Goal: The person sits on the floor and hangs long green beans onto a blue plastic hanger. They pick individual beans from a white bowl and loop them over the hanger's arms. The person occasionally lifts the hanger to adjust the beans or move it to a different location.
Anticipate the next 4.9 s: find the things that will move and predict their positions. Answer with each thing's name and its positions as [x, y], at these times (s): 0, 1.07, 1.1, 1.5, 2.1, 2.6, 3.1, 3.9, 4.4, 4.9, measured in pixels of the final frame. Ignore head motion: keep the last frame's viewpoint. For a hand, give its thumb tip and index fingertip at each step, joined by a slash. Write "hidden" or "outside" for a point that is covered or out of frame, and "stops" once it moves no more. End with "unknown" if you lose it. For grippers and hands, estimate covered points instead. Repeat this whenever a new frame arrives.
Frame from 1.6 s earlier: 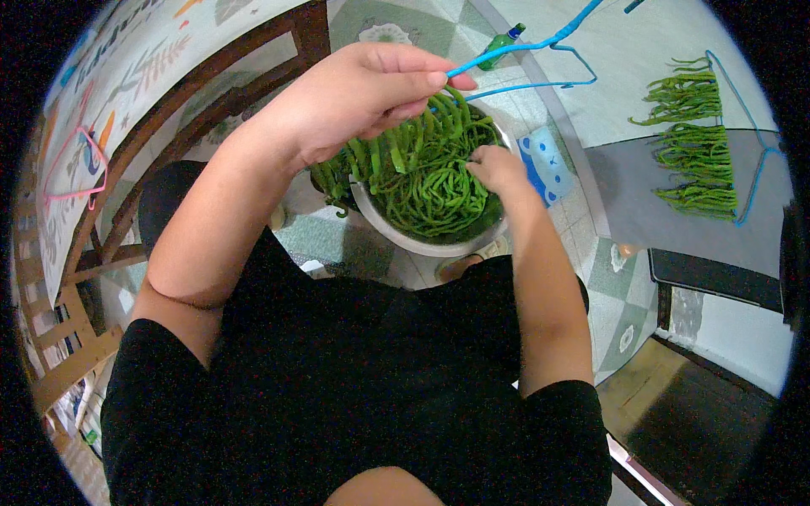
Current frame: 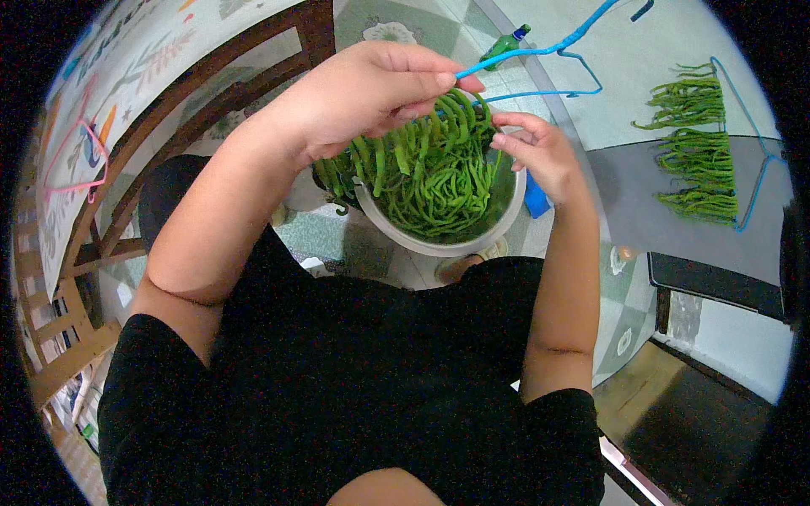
blue plastic hanger with green beans: [478, 67] [480, 76] [482, 78] [500, 107] [479, 83] [474, 70] [472, 54] [488, 92] [487, 97] [484, 89]
long green bean: hidden [552, 118] [546, 115] [509, 117] [495, 119] hidden hidden hidden hidden hidden
long green bean: hidden hidden hidden hidden hidden [463, 154] [527, 163] [523, 111] [507, 117] [590, 149]
left hand: [449, 83]/[467, 92] [453, 92]/[471, 102] [454, 93]/[471, 103] [474, 119]/[486, 132] [454, 98]/[468, 109] [447, 86]/[463, 97] [446, 71]/[465, 80] [459, 104]/[473, 113] [459, 111]/[472, 122] [458, 101]/[472, 114]
right hand: [503, 135]/[496, 123] [551, 130]/[540, 123] [545, 127]/[535, 119] [512, 101]/[517, 94] [520, 154]/[518, 156] [458, 163]/[467, 155] [545, 174]/[544, 163] [532, 116]/[532, 102] [516, 114]/[516, 104] [649, 151]/[646, 138]

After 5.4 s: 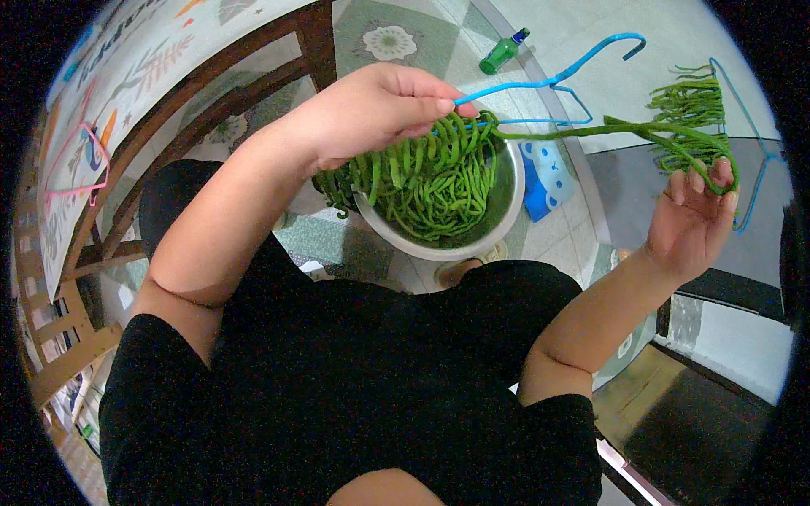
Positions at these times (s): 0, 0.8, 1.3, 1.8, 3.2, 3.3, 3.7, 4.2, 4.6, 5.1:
blue plastic hanger with green beans: [477, 95] [477, 91] [469, 70] [466, 69] [474, 82] stops
long green bean: [620, 128] [582, 89] [533, 118] [510, 90] [518, 111] [516, 113] [512, 112] [506, 104] stops
curled long green bean: hidden hidden hidden hidden [617, 99] [617, 100] [597, 92] [559, 103] [602, 95] [553, 104]
left hand: [451, 111]/[467, 118] [456, 106]/[475, 117] [450, 88]/[469, 96] [439, 86]/[459, 95] [443, 99]/[459, 108] [445, 104]/[461, 114] [456, 107]/[474, 118] stops
right hand: [734, 205]/[730, 172] [675, 149]/[674, 134] [556, 147]/[555, 138] [495, 158]/[496, 155] [659, 158]/[647, 132] [654, 155]/[644, 128] [628, 152]/[627, 127] [573, 163]/[577, 154] [610, 178]/[612, 172] [564, 170]/[571, 164]

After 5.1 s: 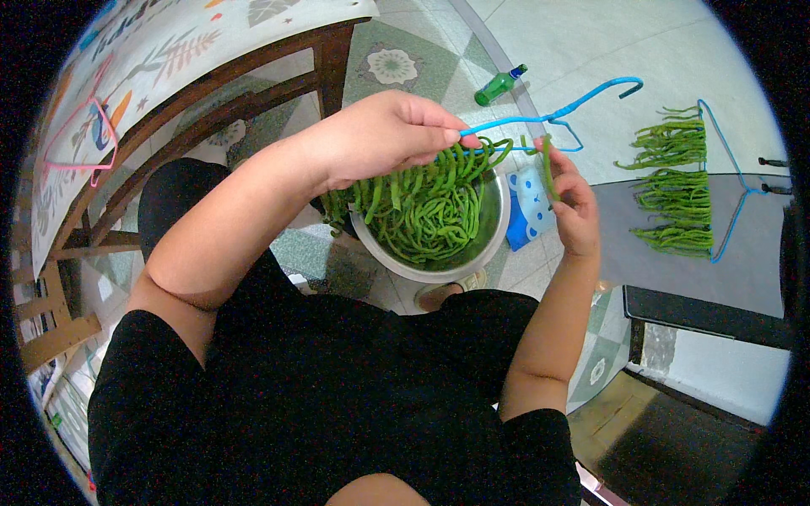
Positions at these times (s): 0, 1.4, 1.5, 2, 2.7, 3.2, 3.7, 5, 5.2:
blue plastic hanger with green beans: [483, 126] [479, 120] [482, 123] [479, 128] [473, 115] [469, 107] [474, 116] [470, 111] [469, 111]
curled long green bean: [545, 144] [505, 134] [506, 134] [494, 139] [509, 139] [502, 132] [504, 137] hidden hidden
long green bean: hidden hidden hidden hidden hidden [485, 201] [553, 156] [513, 142] [513, 142]
left hand: [463, 140]/[479, 150] [455, 134]/[473, 143] [455, 139]/[474, 147] [452, 140]/[466, 150] [445, 130]/[455, 138] [442, 123]/[455, 133] [445, 130]/[458, 139] [442, 126]/[454, 133] [443, 125]/[453, 132]
right hand: [550, 204]/[557, 198] [511, 182]/[508, 173] [504, 171]/[504, 165] [501, 162]/[508, 150] [479, 199]/[486, 204] [486, 203]/[489, 201] [553, 169]/[549, 158] [467, 210]/[471, 200] [460, 204]/[466, 191]

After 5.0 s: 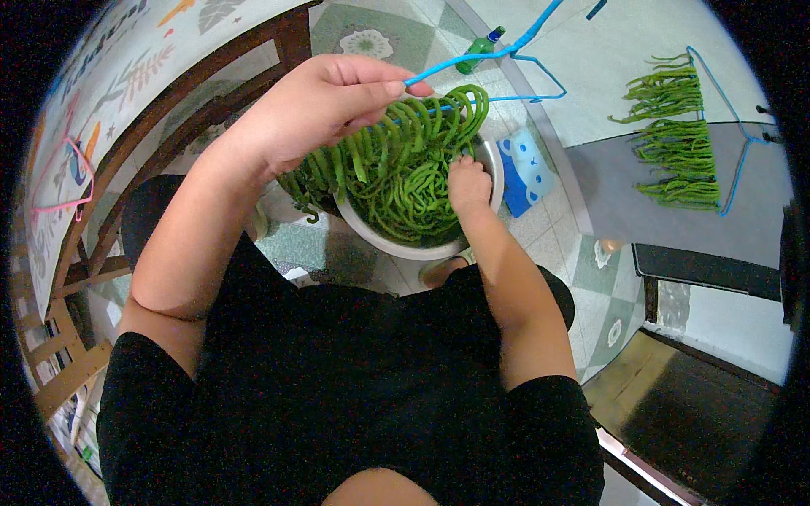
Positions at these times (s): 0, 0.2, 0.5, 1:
right hand: [459, 180]/[462, 170] [450, 175]/[455, 161] [446, 160]/[449, 155] [434, 159]/[439, 159]

